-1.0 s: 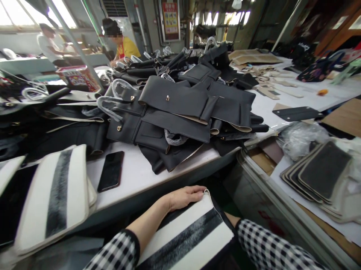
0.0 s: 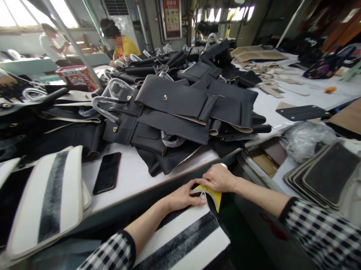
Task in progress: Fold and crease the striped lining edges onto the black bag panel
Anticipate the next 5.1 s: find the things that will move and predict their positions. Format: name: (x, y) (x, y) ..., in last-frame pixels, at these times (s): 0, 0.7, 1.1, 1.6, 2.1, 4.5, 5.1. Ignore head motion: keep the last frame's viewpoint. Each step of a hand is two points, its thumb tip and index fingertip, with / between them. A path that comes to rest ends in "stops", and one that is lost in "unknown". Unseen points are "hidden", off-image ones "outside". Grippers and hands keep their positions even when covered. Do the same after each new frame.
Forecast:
yellow and white creasing tool: (213, 192) (212, 193) (212, 198) (215, 209) (223, 199) (100, 254) (106, 250)
black bag with striped white lining: (182, 240) (182, 241) (179, 244) (173, 253) (169, 252) (149, 265) outside
left hand: (206, 203)/(204, 182) (204, 200)/(205, 199) (205, 200)/(204, 196) (205, 203)/(201, 207) (199, 199)/(200, 195) (81, 269)/(101, 255) outside
right hand: (198, 180)/(210, 183) (194, 182)/(206, 185) (196, 183)/(207, 188) (197, 191)/(208, 198) (212, 183)/(222, 203) outside/(96, 251) outside/(102, 247)

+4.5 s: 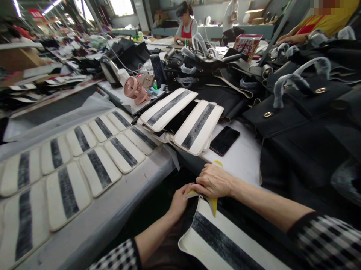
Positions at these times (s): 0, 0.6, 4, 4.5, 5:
yellow and white creasing tool: (211, 195) (215, 198) (175, 267) outside outside
black bag with striped white lining: (234, 251) (235, 253) outside outside outside
left hand: (194, 185)/(197, 188) (204, 203)/(201, 204) (199, 199)/(205, 204) (214, 212)/(220, 203) (216, 212)/(222, 206)
right hand: (191, 187)/(204, 187) (194, 186)/(207, 189) (185, 251)/(170, 234) (189, 252)/(171, 250) (189, 247)/(172, 252)

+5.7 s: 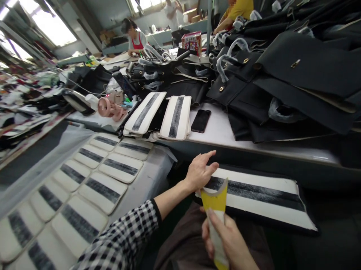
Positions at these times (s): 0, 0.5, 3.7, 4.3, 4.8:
yellow and white creasing tool: (216, 218) (233, 141) (222, 132) stops
black bag with striped white lining: (254, 197) (254, 190) (253, 177) hidden hidden
black base panel with metal feet: hidden hidden (268, 224) (251, 191) (249, 186)
left hand: (215, 162)/(215, 152) (216, 191)/(210, 165) (195, 179)/(209, 186) (206, 164)/(202, 159) (203, 163)/(202, 159)
right hand: (211, 206)/(203, 216) (234, 145)/(238, 139) (355, 225)/(322, 208) (303, 179)/(297, 175) unknown

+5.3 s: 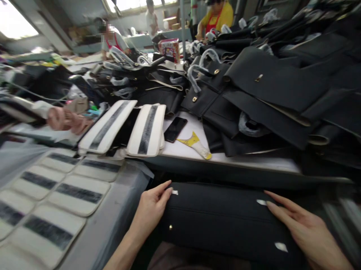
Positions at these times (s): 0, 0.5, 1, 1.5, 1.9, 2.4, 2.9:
left hand: (171, 189)/(170, 181) (175, 191)/(170, 183) (169, 189)/(171, 183) (170, 189)/(171, 183) (172, 210)/(163, 207) (164, 217)/(157, 225) (161, 218)/(155, 224)

